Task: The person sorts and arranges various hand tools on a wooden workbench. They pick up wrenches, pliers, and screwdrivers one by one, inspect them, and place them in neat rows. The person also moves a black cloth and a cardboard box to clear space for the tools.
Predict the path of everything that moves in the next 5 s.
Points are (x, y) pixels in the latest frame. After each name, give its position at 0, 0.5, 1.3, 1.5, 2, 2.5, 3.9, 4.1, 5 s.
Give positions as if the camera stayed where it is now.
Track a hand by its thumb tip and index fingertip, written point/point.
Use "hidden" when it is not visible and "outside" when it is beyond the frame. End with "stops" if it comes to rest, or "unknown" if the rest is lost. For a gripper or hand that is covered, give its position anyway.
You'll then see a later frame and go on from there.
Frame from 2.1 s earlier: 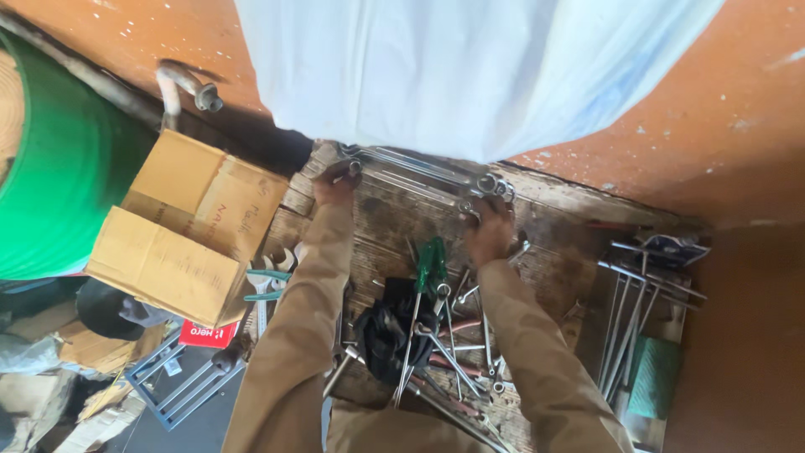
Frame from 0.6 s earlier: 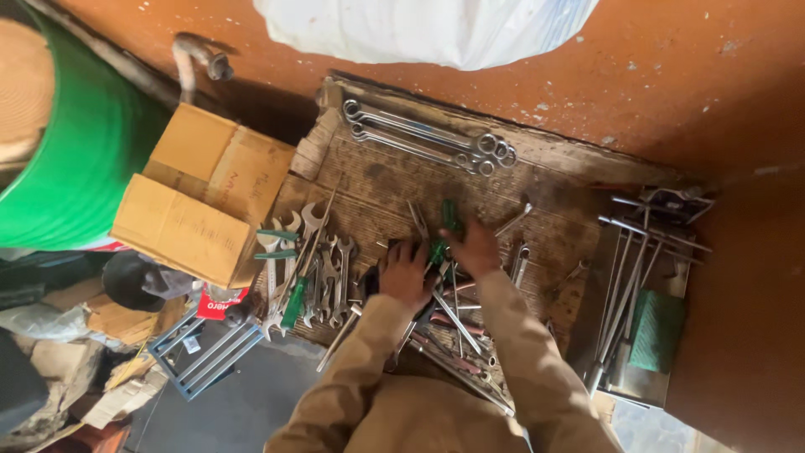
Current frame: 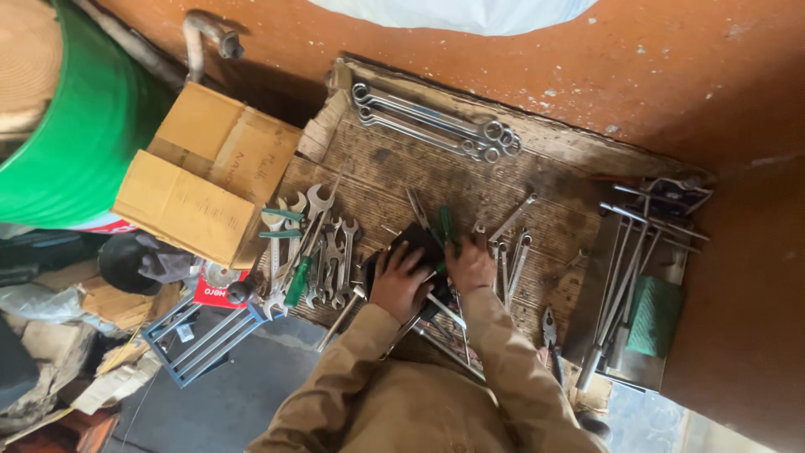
small steel ring spanner: hidden hidden hidden hidden (510, 273) (538, 291) (543, 294) (540, 285) (454, 237)
slim steel ring spanner: (509, 220) (509, 220) (521, 212) (515, 220) (447, 286) (463, 303) (487, 323) (499, 336) (492, 340)
black cloth: (402, 255) (421, 273) (422, 278) (416, 275) stops
green-handled screwdriver: (454, 259) (471, 282) stops
left hand: (427, 287)/(430, 268) (414, 256)/(420, 236) (406, 271)/(415, 245) (429, 259)/(433, 240) (449, 270)/(457, 263) (461, 296)/(470, 274) (488, 315)/(487, 305) (496, 328)/(500, 316) (425, 215)/(422, 202)
right hand: (449, 247)/(459, 242) (460, 290)/(470, 275) (484, 243)/(503, 229) (487, 245)/(504, 240) (508, 301)/(518, 290) (532, 317)/(537, 309) (542, 320)/(543, 314) (523, 304)/(526, 301) (491, 273)/(489, 259)

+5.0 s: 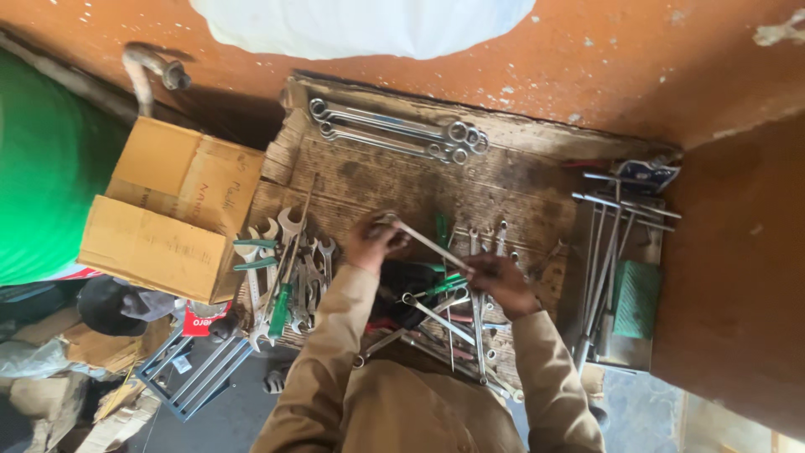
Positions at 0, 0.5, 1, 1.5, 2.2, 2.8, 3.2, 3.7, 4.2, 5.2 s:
small steel ring spanner: (428, 244) (386, 161) (383, 152) (389, 159) stops
steel ring spanner: (501, 242) (501, 242) (501, 242) (501, 242) (518, 278) (394, 198) (382, 163) (386, 153) stops
left hand: (395, 225)/(391, 212) (343, 153)/(338, 142) (343, 151)/(339, 139) (419, 212)/(410, 202) (489, 288)/(490, 277) (397, 202)/(393, 196) (383, 167)/(377, 162) (380, 167)/(374, 162) (341, 152)/(331, 143) (341, 144)/(334, 134)
right hand: (469, 276)/(465, 261) (433, 174)/(436, 167) (426, 163)/(430, 157) (518, 257)/(527, 258) (501, 282)/(503, 274) (476, 274)/(476, 269) (473, 271)/(473, 267) (422, 173)/(425, 167) (428, 165)/(434, 163) (428, 160)/(432, 159)

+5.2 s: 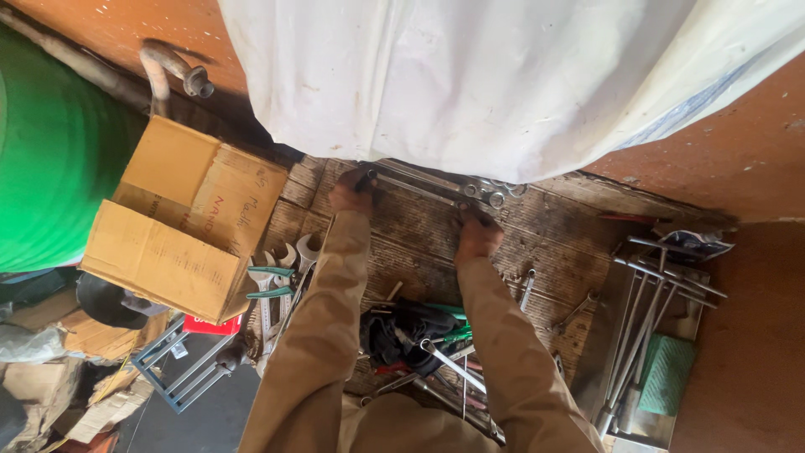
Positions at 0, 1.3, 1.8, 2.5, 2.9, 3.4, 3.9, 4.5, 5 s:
steel ring spanner: (415, 189) (422, 174) stops
shiny steel ring spanner: (457, 369) (457, 369) (469, 379) (476, 367) (488, 349) (433, 249) (433, 188) hidden hidden
left hand: (375, 178)/(369, 167) (453, 386)/(453, 370) (451, 389)/(455, 385) (430, 374)/(433, 350) (420, 355)/(420, 332) (381, 244)/(377, 233) (355, 155)/(352, 144) (368, 133)/(367, 121) (366, 126)/(365, 115)
right hand: (465, 207)/(468, 205) (502, 425)/(512, 414) (536, 423)/(545, 419) (525, 431)/(528, 413) (548, 412)/(559, 393) (486, 284)/(496, 265) (482, 202)/(486, 193) (472, 192)/(483, 177) (476, 196)/(481, 177)

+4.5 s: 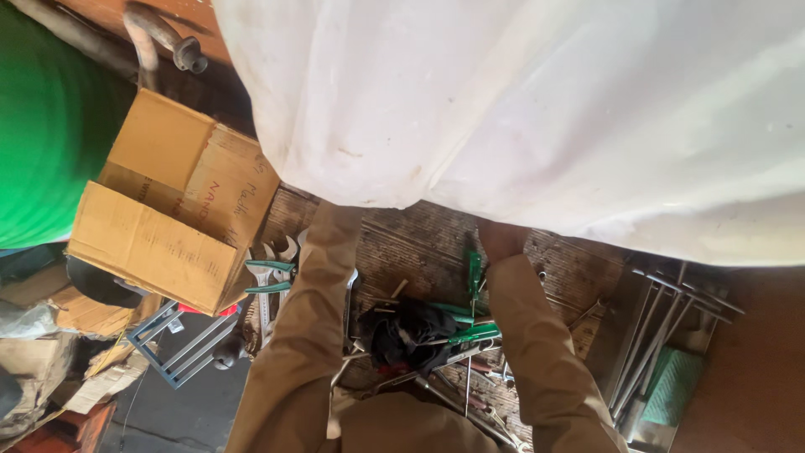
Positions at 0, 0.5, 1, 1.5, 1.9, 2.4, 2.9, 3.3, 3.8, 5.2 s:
slim steel ring spanner: hidden hidden hidden hidden (548, 378) (545, 317) (549, 330) (557, 359) (444, 263) (431, 190)
black cloth: (405, 336) (405, 336) (405, 336) (410, 341) (411, 354) (404, 364) (398, 360) (400, 343) stops
left hand: (374, 128)/(374, 116) (373, 120)/(372, 108) (349, 154)/(347, 143) (453, 352)/(460, 330) (443, 367)/(448, 366) (407, 383)/(399, 377) (457, 399)/(456, 382) (462, 393)/(468, 378) (401, 232)/(398, 229) (374, 173)/(366, 164)
right hand: (481, 197)/(495, 181) (486, 201)/(493, 182) (523, 254)/(529, 253) (538, 394)/(546, 387) (539, 391)/(545, 384) (529, 329)/(551, 324) (550, 348)/(555, 343) (557, 389)/(560, 354) (486, 296)/(489, 283) (470, 217)/(479, 205)

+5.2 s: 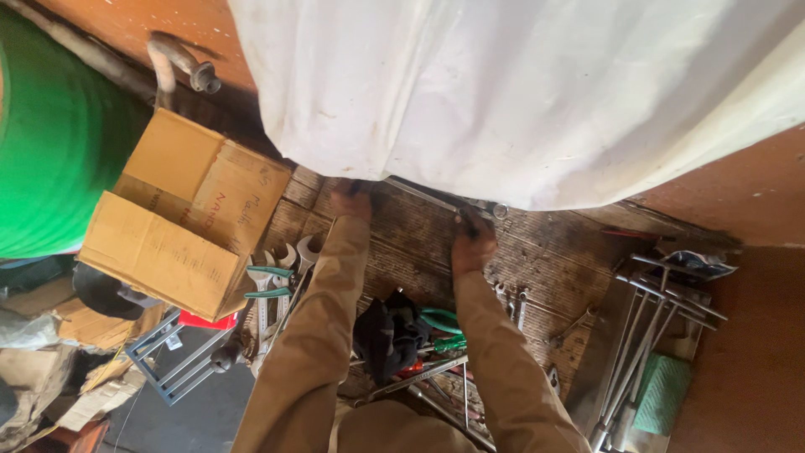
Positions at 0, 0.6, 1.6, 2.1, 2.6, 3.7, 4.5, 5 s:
small steel ring spanner: (421, 192) (421, 192) (421, 192) (421, 192) (421, 192) (421, 192) (423, 192) (415, 210)
slim steel ring spanner: (421, 195) (419, 198) (419, 198) (419, 198) (419, 198) (419, 198) (423, 194) (415, 213)
long steel ring spanner: (418, 377) (418, 377) (437, 396) (425, 407) (443, 269) (422, 239) stops
left hand: (368, 179)/(360, 171) (425, 329)/(419, 282) (400, 415)/(394, 390) (374, 430)/(370, 412) (392, 260)/(384, 248) (340, 192)/(340, 180) (363, 162)/(356, 149) (367, 192)/(363, 191)
right hand: (458, 219)/(466, 207) (520, 284)/(522, 280) (483, 393)/(480, 378) (490, 404)/(490, 392) (513, 285)/(516, 275) (508, 229)/(508, 227) (468, 219)/(474, 216) (463, 235)/(468, 230)

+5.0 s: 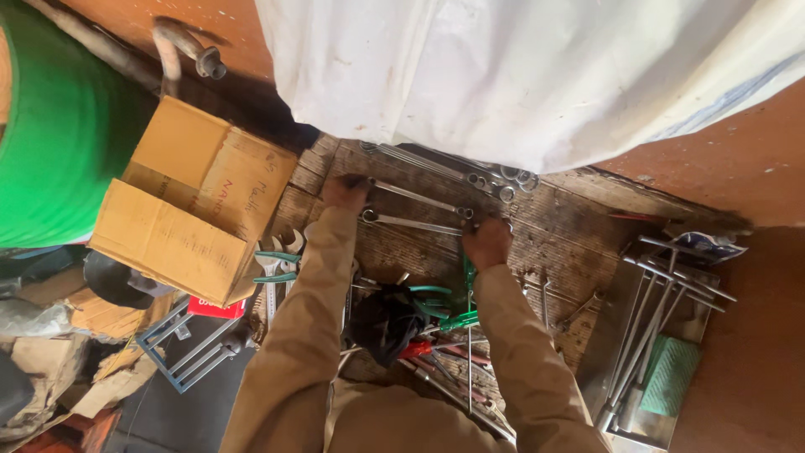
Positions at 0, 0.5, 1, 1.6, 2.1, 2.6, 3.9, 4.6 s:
steel ring spanner: hidden (419, 163) (409, 202) (397, 245) (406, 245) stops
shiny steel ring spanner: hidden (419, 166) (409, 205) (397, 247) (406, 248) stops
long steel ring spanner: (421, 225) (421, 225) (421, 225) (421, 225) (421, 225) (421, 225) (425, 181) hidden
left hand: (370, 179)/(367, 179) (349, 148)/(351, 144) (363, 122)/(364, 117) (346, 230)/(348, 220) (345, 201)/(342, 191) (379, 115)/(373, 105) (354, 151)/(354, 147) (374, 115)/(372, 106)
right hand: (466, 222)/(471, 218) (476, 202)/(476, 181) (467, 168)/(465, 165) (455, 274)/(443, 253) (499, 231)/(503, 226) (506, 191)/(505, 186) (490, 218)/(500, 198) (492, 196)/(500, 177)

